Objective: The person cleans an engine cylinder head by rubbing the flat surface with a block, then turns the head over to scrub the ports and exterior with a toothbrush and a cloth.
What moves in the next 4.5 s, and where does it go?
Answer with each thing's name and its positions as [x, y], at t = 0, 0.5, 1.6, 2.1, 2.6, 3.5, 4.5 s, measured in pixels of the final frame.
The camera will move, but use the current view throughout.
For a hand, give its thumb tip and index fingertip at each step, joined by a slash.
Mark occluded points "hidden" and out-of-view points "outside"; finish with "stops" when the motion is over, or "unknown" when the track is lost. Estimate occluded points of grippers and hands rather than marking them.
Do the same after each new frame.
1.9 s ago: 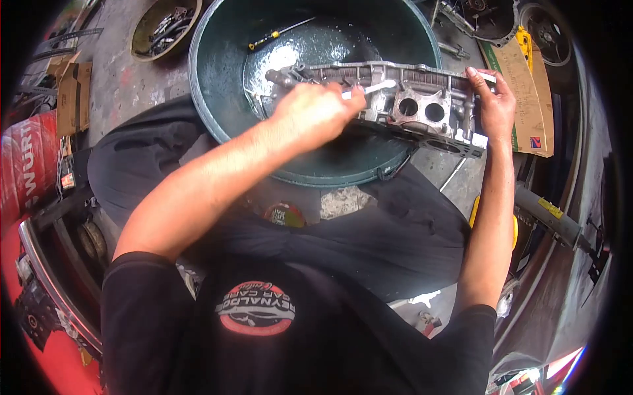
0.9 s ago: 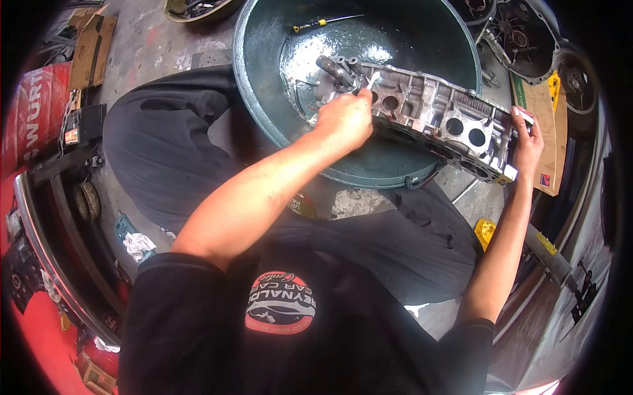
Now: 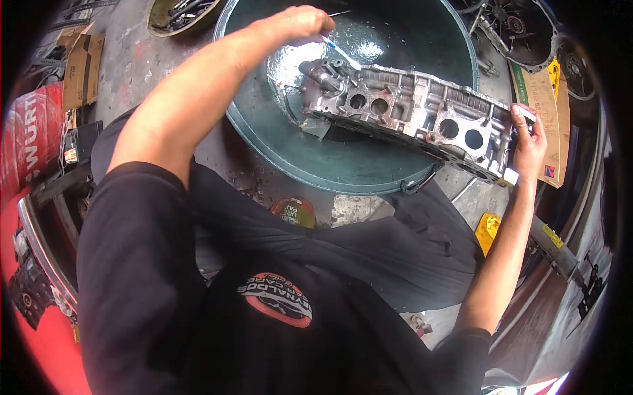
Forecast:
aluminum engine cylinder head: [413, 118] [413, 118] [417, 115] [414, 115] [442, 86] [442, 72] [428, 78]
blue and white toothbrush: [338, 51] [331, 57] hidden [302, 64] [341, 19] [285, 54] [285, 54]
small gray piece of abrasive cloth: [315, 126] [315, 126] [315, 126] hidden hidden [359, 95] hidden
left hand: [323, 43]/[325, 37] [316, 37]/[315, 39] [298, 79]/[299, 86] [306, 73]/[307, 82] [346, 21]/[345, 30] [347, 112]/[349, 110] [374, 81]/[380, 66]
right hand: [514, 108]/[514, 105] [515, 107]/[516, 105] [511, 113]/[514, 106] [520, 115]/[524, 112] [544, 84]/[545, 92] [531, 71]/[541, 68] [525, 92]/[536, 80]

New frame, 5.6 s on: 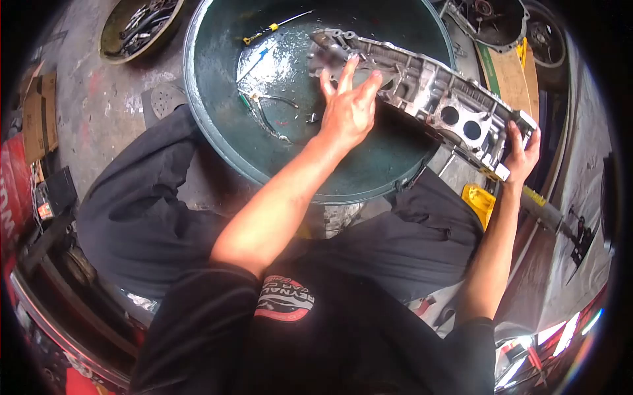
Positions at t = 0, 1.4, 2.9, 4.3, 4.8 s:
aluminum engine cylinder head: [420, 99] [473, 136] [427, 108] [424, 106] [426, 100]
small gray piece of abrasive cloth: hidden hidden [356, 122] [382, 116] [385, 97]
left hand: [368, 98]/[382, 78] [371, 112]/[384, 91] [333, 108]/[344, 102] [375, 132]/[380, 111] [382, 119]/[383, 93]
right hand: [511, 124]/[518, 116] [514, 139]/[519, 127] [515, 128]/[522, 105] [507, 116]/[517, 103] [510, 108]/[518, 95]

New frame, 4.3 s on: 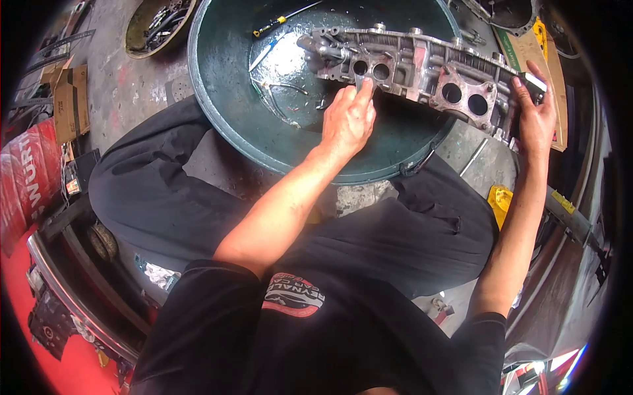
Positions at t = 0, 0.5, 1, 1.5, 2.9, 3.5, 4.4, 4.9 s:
aluminum engine cylinder head: [420, 79] [423, 73] [421, 70] [421, 72] [422, 37] [430, 44] [449, 81] [424, 68]
small gray piece of abrasive cloth: [363, 84] [365, 68] [362, 58] [359, 56] hidden hidden [355, 53] [364, 62]
crumpled dirty rag: hidden hidden hidden hidden [444, 282] [421, 266] [582, 127] [546, 62]
left hand: [369, 108]/[371, 85] [375, 94]/[373, 67] [365, 86]/[373, 56] [367, 86]/[369, 54] [333, 45]/[331, 30] [350, 62]/[351, 39] [366, 77]/[368, 50] [370, 91]/[373, 62]
right hand: [514, 83]/[524, 68] [515, 74]/[524, 60] [515, 71]/[523, 59] [515, 71]/[524, 57] [532, 69]/[536, 54] [428, 265]/[427, 272] [568, 79]/[563, 75] [526, 42]/[532, 47]

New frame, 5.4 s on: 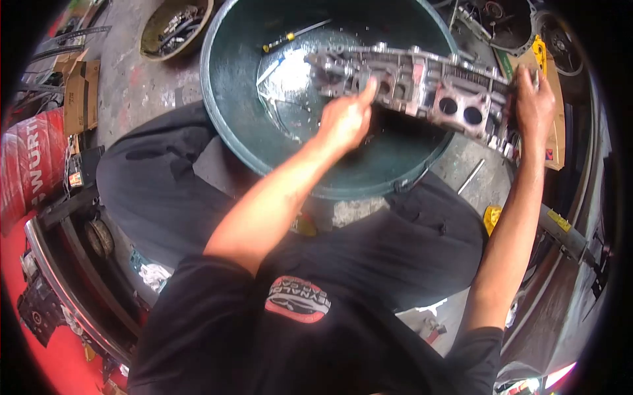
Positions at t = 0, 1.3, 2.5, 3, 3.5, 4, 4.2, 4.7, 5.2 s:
aluminum engine cylinder head: [420, 91] [423, 90] [424, 89] [445, 92] [445, 93] [441, 92] [439, 88] [432, 82] [437, 78]
small gray piece of abrasive cloth: [366, 83] [359, 86] [355, 81] [374, 82] [355, 95] [373, 116] [374, 124] [346, 100] [366, 62]
crumpled dirty rag: [530, 78] [520, 64] [534, 72] hidden hidden hidden hidden hidden hidden
left hand: [364, 111]/[373, 83] [362, 113]/[363, 81] [360, 102]/[362, 75] [375, 100]/[384, 77] [346, 122]/[366, 97] [372, 127]/[381, 112] [370, 137]/[380, 125] [337, 117]/[343, 101] [367, 81]/[376, 61]
right hand: [519, 64]/[532, 68] [525, 65]/[526, 71] [520, 59]/[529, 63] [531, 65]/[529, 72] [531, 66]/[529, 72] [531, 63]/[530, 62] [529, 56]/[530, 57] [526, 51]/[525, 55] [524, 43]/[521, 44]

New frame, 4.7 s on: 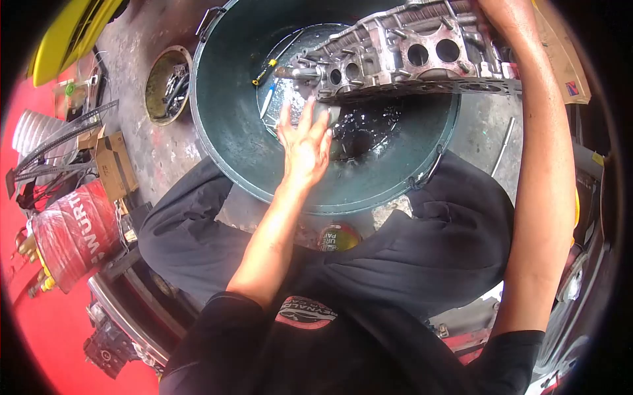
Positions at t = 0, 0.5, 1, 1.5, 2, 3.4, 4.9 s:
aluminum engine cylinder head: [394, 59] [402, 51] [401, 45] [402, 44] [402, 52] [396, 46] hidden
small gray piece of abrasive cloth: [327, 113] [330, 67] [333, 59] [334, 52] [330, 58] [335, 81] hidden
left hand: [325, 132]/[325, 115] [340, 85]/[338, 61] [336, 82]/[343, 61] [326, 71]/[342, 52] [324, 76]/[333, 57] [345, 92]/[331, 69] unknown

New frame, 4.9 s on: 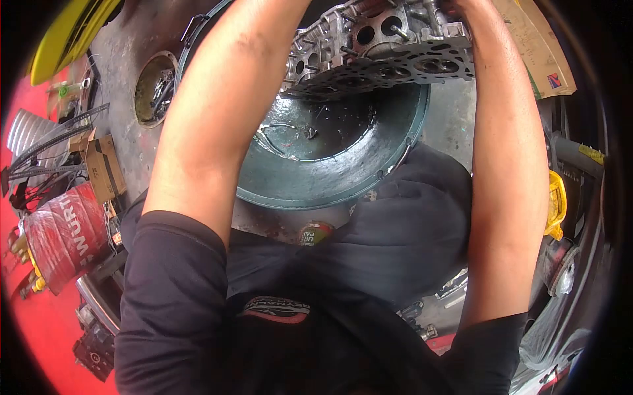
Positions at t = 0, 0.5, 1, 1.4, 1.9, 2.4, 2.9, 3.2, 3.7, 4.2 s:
small gray piece of abrasive cloth: hidden hidden hidden [313, 65] [322, 55] [316, 64] [313, 67] [318, 68] [304, 67] [313, 86]

